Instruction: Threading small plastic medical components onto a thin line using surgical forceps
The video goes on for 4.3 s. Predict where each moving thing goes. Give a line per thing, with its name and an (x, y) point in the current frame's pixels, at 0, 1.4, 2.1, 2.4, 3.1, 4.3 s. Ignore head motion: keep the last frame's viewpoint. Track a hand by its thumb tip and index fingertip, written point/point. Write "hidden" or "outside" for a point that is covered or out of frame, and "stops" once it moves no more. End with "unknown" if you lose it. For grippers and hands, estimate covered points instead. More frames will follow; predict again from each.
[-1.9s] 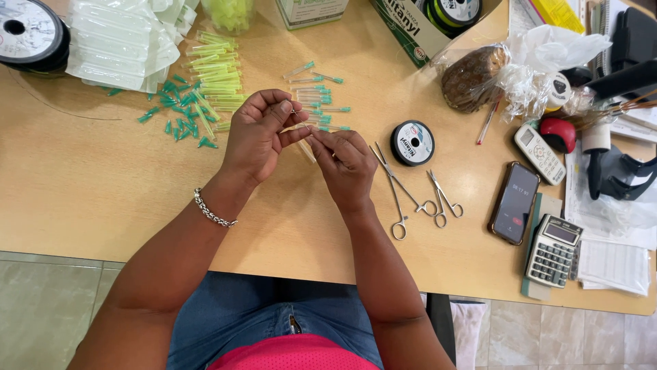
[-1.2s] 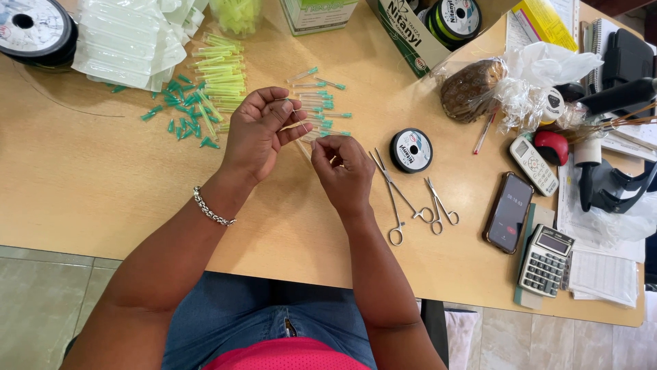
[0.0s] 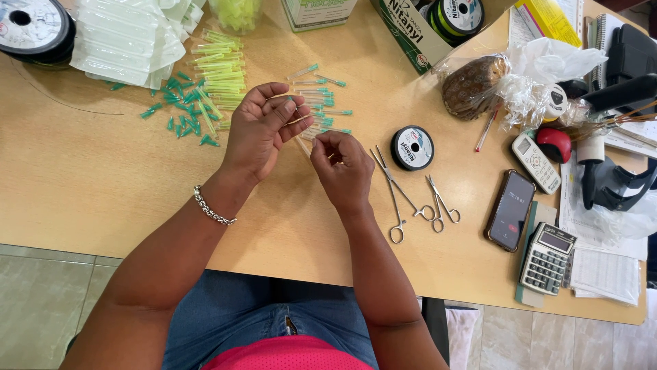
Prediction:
needle with teal hub: (299, 105) (313, 153) (318, 165) (316, 158) (316, 158) (315, 163)
thin clear line: (310, 128) hidden hidden hidden hidden (331, 137)
left hand: (292, 102)/(285, 89) (315, 142)/(318, 138) (323, 155)/(326, 150) (321, 148)/(323, 143) stops
right hand: (319, 140)/(321, 138) (407, 128)/(406, 124) (416, 119)/(410, 122) (377, 127)/(378, 116) (386, 122)/(380, 112) (343, 131)/(342, 130)

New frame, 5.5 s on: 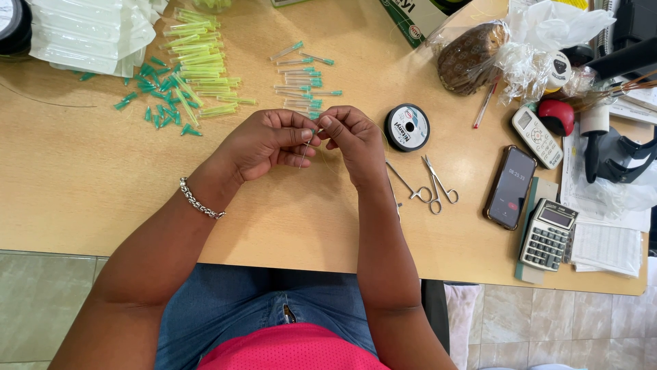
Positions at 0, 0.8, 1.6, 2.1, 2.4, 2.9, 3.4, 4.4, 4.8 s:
needle with teal hub: (309, 143) (282, 98) (284, 90) (289, 91) (289, 90) (276, 71) (284, 80) stops
long steel forceps: (402, 184) (402, 184) (397, 206) (391, 207) (400, 207) (281, 173) (292, 126) stops
left hand: (313, 134)/(315, 129) (276, 91)/(279, 82) (273, 88)/(270, 83) (278, 91)/(274, 87) (280, 91)/(275, 87) (259, 76)/(253, 76) (271, 80)/(265, 82) (273, 82)/(274, 82) (276, 84)/(277, 86)
right hand: (323, 118)/(324, 118) (309, 130)/(306, 118) (395, 242)/(417, 215) (396, 246)/(413, 229) (401, 242)/(417, 228) (296, 230)/(290, 210) (302, 200)/(293, 187) (285, 193)/(300, 188) (286, 195)/(302, 190)

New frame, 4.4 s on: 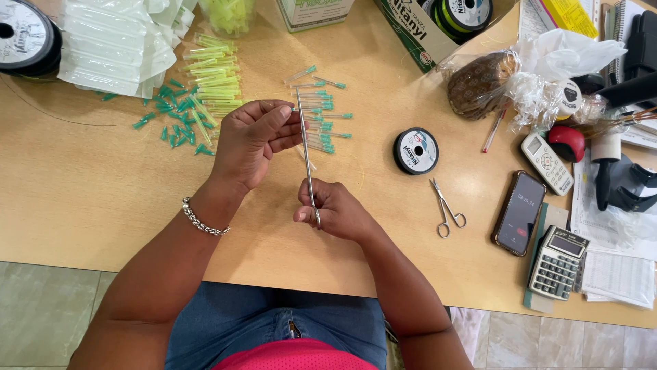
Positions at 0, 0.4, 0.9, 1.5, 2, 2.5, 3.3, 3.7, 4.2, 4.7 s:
needle with teal hub: (299, 110) (298, 111) (298, 113) (296, 112) (295, 112) (298, 115) (278, 92) (312, 125) (336, 157) (333, 154)
long steel forceps: (307, 157) (308, 159) (307, 159) (306, 159) (304, 158) (306, 162) (384, 126) (377, 134) (375, 127) (375, 127)
left hand: (288, 110)/(289, 109) (291, 111)/(291, 112) (291, 113)/(292, 115) (290, 111)/(291, 114) (288, 111)/(290, 117) (292, 111)/(294, 117) (271, 93)/(278, 94) (305, 122)/(310, 126) (331, 152)/(333, 161) (329, 150)/(329, 158)
right hand: (294, 215)/(309, 210) (296, 217)/(311, 212) (297, 218)/(311, 214) (297, 212)/(309, 215) (309, 219)/(310, 223) (292, 221)/(307, 216) (368, 170)/(387, 159) (376, 173)/(396, 153) (340, 162)/(346, 152) (406, 147)/(402, 152)

